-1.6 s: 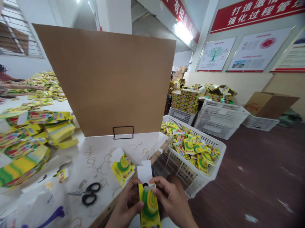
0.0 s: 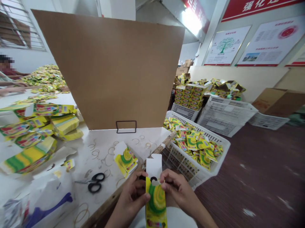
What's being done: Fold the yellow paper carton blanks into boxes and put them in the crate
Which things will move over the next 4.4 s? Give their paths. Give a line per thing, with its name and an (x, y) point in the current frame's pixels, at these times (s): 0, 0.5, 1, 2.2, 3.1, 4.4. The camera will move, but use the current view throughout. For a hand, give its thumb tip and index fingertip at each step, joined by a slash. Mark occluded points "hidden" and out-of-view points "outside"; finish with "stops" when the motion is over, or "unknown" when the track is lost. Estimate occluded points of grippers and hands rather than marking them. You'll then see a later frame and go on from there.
yellow paper carton: (156, 199) (154, 194) (154, 195) (153, 186) (151, 191) hidden
left hand: (150, 194)/(148, 177) (150, 191)/(149, 170) (150, 189)/(150, 172) (149, 184)/(149, 174) (145, 184)/(145, 178) (130, 172)/(128, 165)

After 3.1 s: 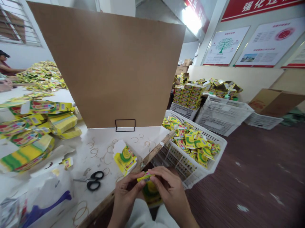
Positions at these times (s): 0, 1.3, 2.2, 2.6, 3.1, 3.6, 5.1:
yellow paper carton: (125, 158) (125, 156) (128, 164) (132, 172) (134, 170) (144, 191) hidden
left hand: (144, 182)/(145, 175) (129, 170)/(128, 163) (120, 167)/(121, 159) (129, 170)/(133, 161) (133, 170)/(127, 161) (141, 188)/(139, 172) (143, 168)/(143, 159)
right hand: (154, 177)/(148, 174) (166, 156)/(164, 155) (138, 162)/(138, 161) (139, 171)/(137, 169) (140, 173)/(141, 177) (149, 174)/(147, 180) unknown

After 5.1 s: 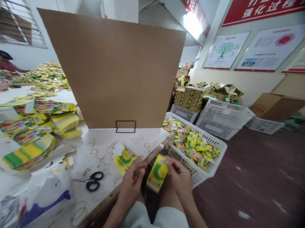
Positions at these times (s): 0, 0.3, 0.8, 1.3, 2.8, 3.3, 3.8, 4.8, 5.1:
yellow paper carton: (125, 159) (125, 158) (122, 155) (128, 173) hidden (147, 165) (149, 169) (160, 179) (162, 175)
left hand: (142, 170)/(142, 160) (130, 167)/(129, 160) (128, 168)/(129, 161) (124, 167)/(128, 160) unknown

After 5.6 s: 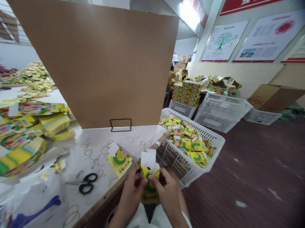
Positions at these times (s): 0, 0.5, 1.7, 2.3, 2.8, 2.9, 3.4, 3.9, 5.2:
yellow paper carton: (150, 179) (152, 199) (159, 171) hidden hidden hidden hidden hidden hidden
yellow paper carton: (120, 160) (120, 160) (120, 160) (113, 158) (121, 175) (123, 176) (128, 171) (130, 198) (140, 190)
left hand: (147, 178)/(144, 166) (150, 192)/(147, 173) (141, 173)/(138, 160) (122, 167)/(119, 157) (122, 168)/(130, 164) (125, 168)/(131, 164) (130, 168)/(126, 162) (134, 186)/(135, 168) (140, 180)/(138, 164)
right hand: (151, 176)/(152, 174) (157, 179)/(156, 184) (174, 162)/(174, 156) (127, 155)/(128, 156) (133, 170)/(133, 170) (133, 171)/(132, 170) (136, 173)/(138, 173) (144, 175)/(142, 179) (154, 165)/(153, 160)

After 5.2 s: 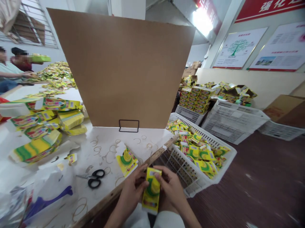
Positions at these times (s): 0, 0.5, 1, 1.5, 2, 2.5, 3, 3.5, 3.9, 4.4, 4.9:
yellow paper carton: (127, 160) (123, 157) (123, 166) (130, 163) (127, 187) (130, 183) (136, 182) (138, 195) (139, 198) (139, 196) (141, 193)
left hand: (148, 181)/(146, 166) (132, 175)/(135, 167) (122, 164)/(127, 159) (135, 170)/(139, 160) (134, 173)/(140, 173) (137, 173)/(142, 171) (140, 180)/(134, 160) (140, 188)/(141, 171) (143, 191)/(142, 183) (143, 187)/(145, 171) (143, 184)/(145, 168)
right hand: (162, 168)/(160, 163) (133, 159)/(133, 158) (136, 164)/(136, 164) (136, 174)/(137, 170) (143, 171)/(143, 160) (147, 170)/(149, 160) (149, 172)/(148, 160) (151, 175)/(148, 172) (152, 177)/(151, 182) (156, 174)/(149, 171) (147, 177)/(147, 169)

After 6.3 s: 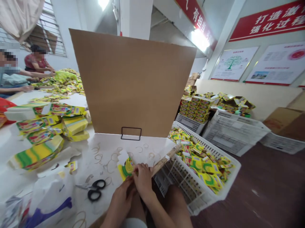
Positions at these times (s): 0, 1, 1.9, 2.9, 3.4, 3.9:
yellow paper carton: (126, 168) (127, 167) (134, 177) (137, 193) (135, 198) (138, 193)
left hand: (133, 189)/(135, 178) (132, 190)/(135, 179) (132, 186)/(133, 185) (130, 187)/(137, 190) unknown
right hand: (136, 171)/(135, 169) (135, 173)/(135, 167) (143, 188)/(136, 169) (145, 190)/(144, 179) (140, 197)/(140, 196) (141, 187)/(140, 176)

